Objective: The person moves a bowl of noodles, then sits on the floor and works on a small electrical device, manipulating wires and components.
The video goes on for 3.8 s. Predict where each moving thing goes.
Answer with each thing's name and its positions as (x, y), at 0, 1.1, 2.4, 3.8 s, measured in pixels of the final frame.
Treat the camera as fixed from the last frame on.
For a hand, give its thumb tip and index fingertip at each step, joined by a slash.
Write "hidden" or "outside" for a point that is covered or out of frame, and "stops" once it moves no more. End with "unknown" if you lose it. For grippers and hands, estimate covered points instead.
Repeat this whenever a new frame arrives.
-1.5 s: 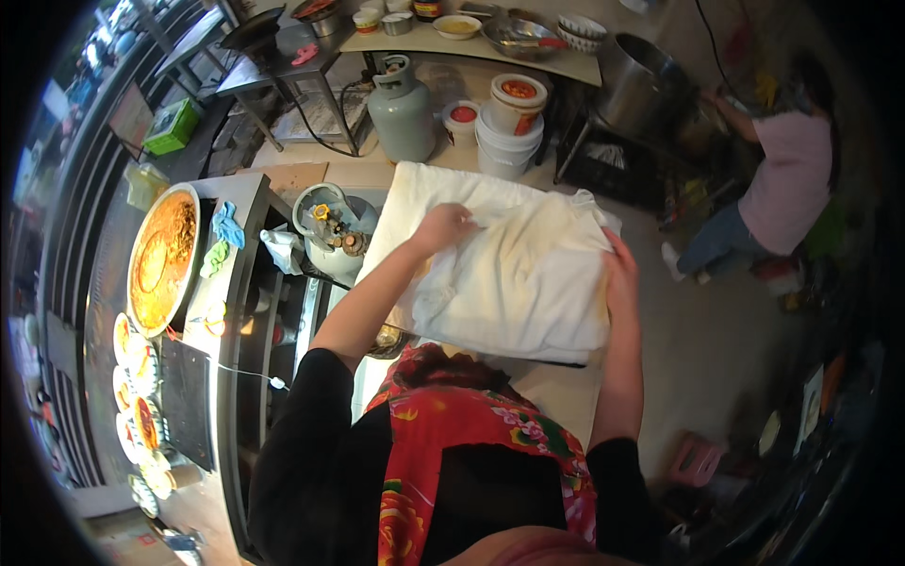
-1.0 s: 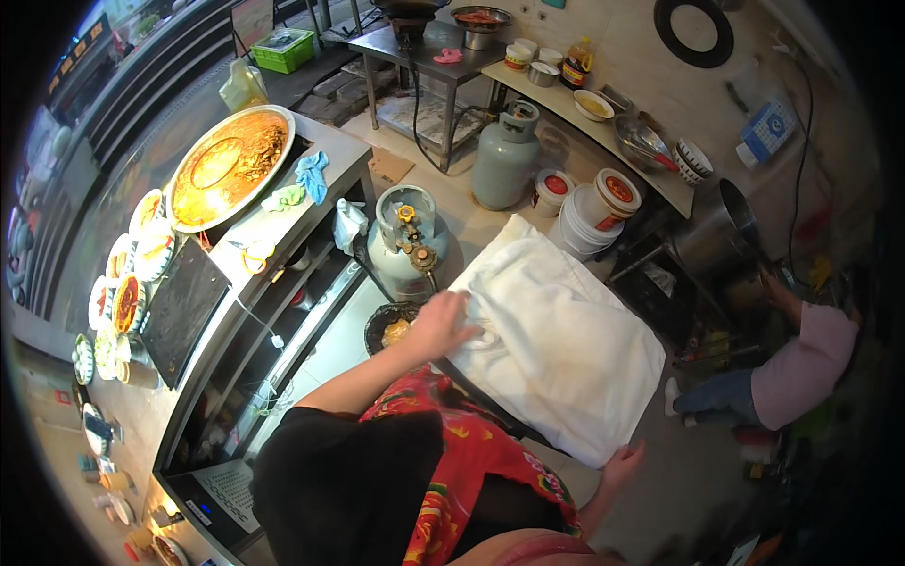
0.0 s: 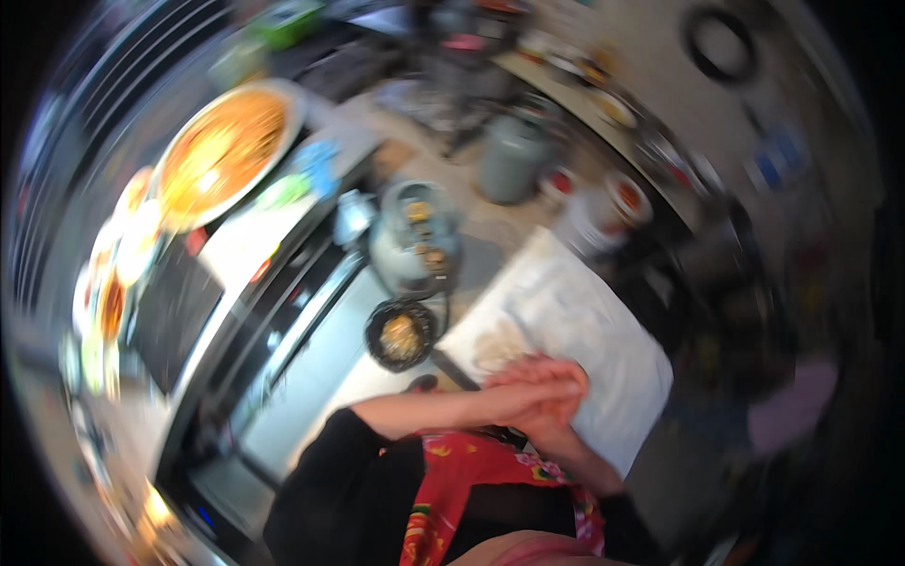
white enamel bowl with flower print: (617, 109) (617, 109) (617, 109) (703, 246)
pile of yellow noodles: (615, 115) (615, 115) (615, 115) (694, 246)
left hand: (566, 391)/(574, 396) (672, 514)/(686, 508) (661, 204)/(655, 203) (673, 294)/(651, 292)
right hand: (540, 371)/(515, 379) (650, 503)/(642, 495) (701, 231)/(693, 231) (660, 225)/(654, 227)

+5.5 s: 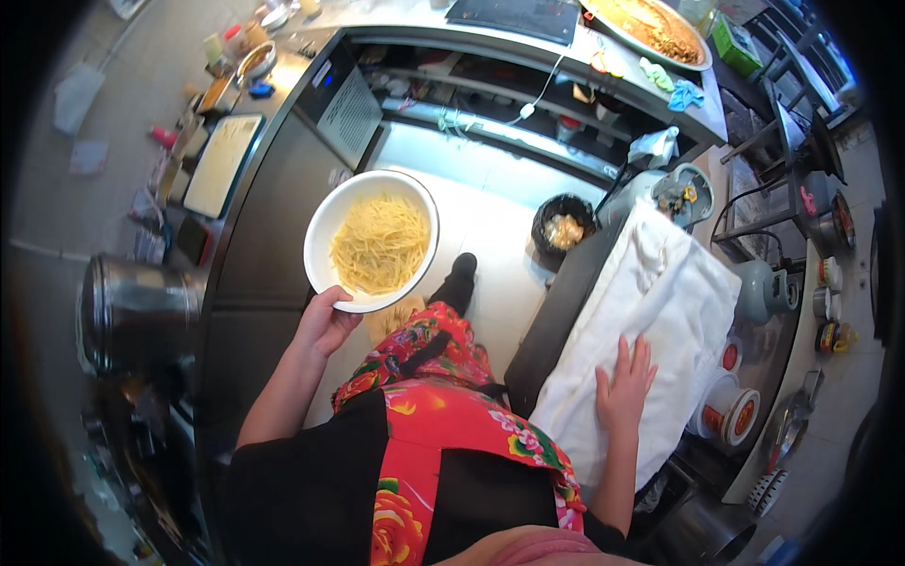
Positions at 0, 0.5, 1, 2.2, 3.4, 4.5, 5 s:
white enamel bowl with flower print: (372, 241) (388, 55) outside outside outside outside outside
pile of yellow noodles: (379, 245) (406, 90) (435, 22) outside outside stops
left hand: (348, 296)/(353, 276) (373, 137)/(385, 132) (411, 50)/(410, 52) outside outside outside (506, 26)/(522, 33)
right hand: (603, 371)/(625, 340) (530, 181)/(538, 150) (540, 13)/(543, 3) outside outside outside (514, 137)/(517, 140)

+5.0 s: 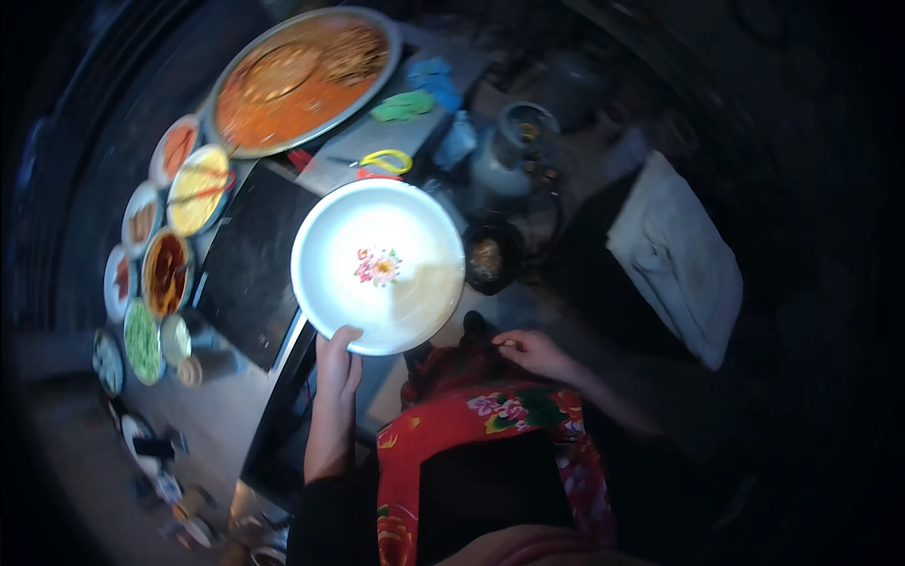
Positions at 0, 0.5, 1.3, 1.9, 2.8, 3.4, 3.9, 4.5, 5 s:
white enamel bowl with flower print: (378, 266) (713, 319) (778, 336) (777, 231) (650, 57) stops
left hand: (358, 333)/(352, 301) (647, 325)/(644, 307) (749, 335)/(744, 329) (753, 249)/(746, 237) (741, 198)/(736, 195) (753, 245)/(748, 242) (756, 354)/(755, 350) (709, 414)/(695, 411) (652, 451)/(649, 441)
right hand: (503, 353)/(496, 346) (631, 424)/(629, 415) (650, 465)/(648, 465) (760, 261)/(754, 253) (634, 62)/(631, 60) (716, 198)/(708, 208) (756, 365)/(749, 374) (685, 429)/(683, 431) (646, 445)/(639, 450)

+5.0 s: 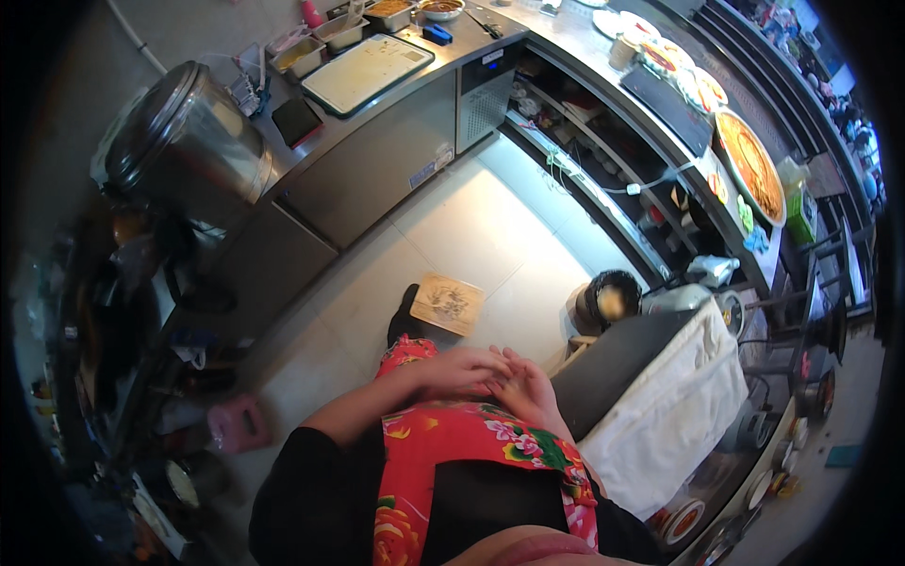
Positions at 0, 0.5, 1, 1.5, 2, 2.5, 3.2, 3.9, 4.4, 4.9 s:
small wooden stool: (447, 303) (447, 303) (447, 303) (447, 303) (447, 303) (447, 303) (492, 250) (534, 200) stops
left hand: (492, 374)/(507, 373) (402, 201)/(398, 215) (409, 167)/(417, 165) (558, 158)/(580, 151) (613, 151)/(621, 158) (569, 167)/(564, 168) (568, 247)/(561, 246) (580, 205)/(581, 214) (581, 173)/(585, 184) (579, 165)/(572, 170)
right hand: (516, 359)/(503, 352) (460, 204)/(457, 200) (471, 181)/(466, 181) (556, 136)/(544, 134) (619, 155)/(615, 151) (553, 183)/(556, 181) (594, 240)/(596, 239) (585, 195)/(585, 195) (579, 184)/(580, 184) (590, 167)/(592, 168)

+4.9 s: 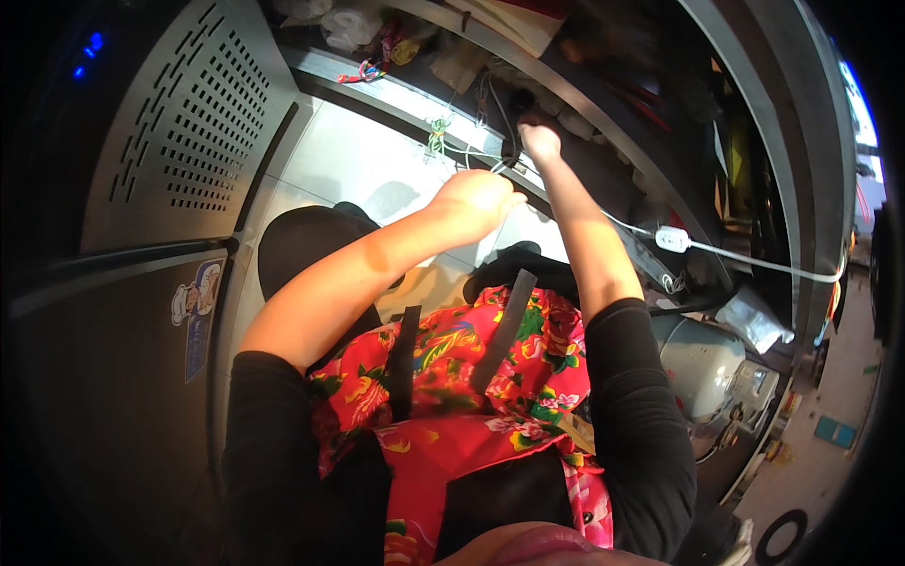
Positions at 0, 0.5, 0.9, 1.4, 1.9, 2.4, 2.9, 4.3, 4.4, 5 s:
small white boxy device: hidden hidden hidden hidden hidden (531, 7) (446, 180) (414, 105) (425, 118) (423, 111)
thin pale green cable: (460, 147) (457, 150) (469, 154) (469, 154) (469, 154) (469, 154) (469, 154) (434, 171) (443, 169) (452, 162)
left hand: (517, 199)/(497, 207) (496, 217)/(499, 204) (487, 238)/(488, 228) (484, 232)/(489, 220) (483, 230)/(485, 222) (462, 126)/(469, 112) (445, 173)/(441, 166) (402, 99)/(401, 93) (411, 106)/(414, 102) (410, 98)/(411, 96)
right hand: (518, 124)/(521, 124) (477, 136)/(482, 130) outside outside outside (569, 25)/(544, 0) (457, 219)/(481, 188) (434, 199)/(428, 206) (453, 189)/(441, 195) (473, 189)/(469, 190)

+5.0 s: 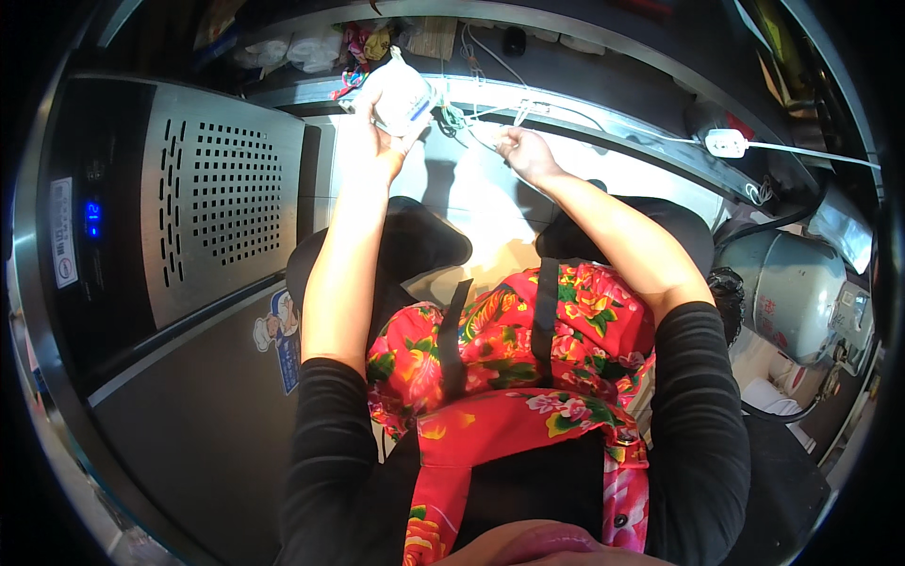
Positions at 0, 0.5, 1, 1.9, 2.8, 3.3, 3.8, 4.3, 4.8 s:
small white boxy device: (400, 96) (421, 112) (396, 105) (396, 104) (382, 102) (388, 102) (381, 99) (366, 96) (362, 97)
left hand: (376, 93)/(386, 86) (397, 107)/(407, 104) (367, 109)/(382, 97) (380, 112)/(380, 89) (349, 103)/(368, 93) (354, 104)/(372, 94) (344, 105)/(365, 93) (332, 101)/(353, 88) (323, 99)/(345, 86)
right hand: (498, 145)/(497, 147) (471, 95)/(463, 104) (441, 103)/(441, 111) (449, 110)/(453, 119) (456, 99)/(453, 101) (463, 101)/(455, 104) (480, 93)/(473, 103) (508, 126)/(498, 131) (486, 83)/(491, 82)

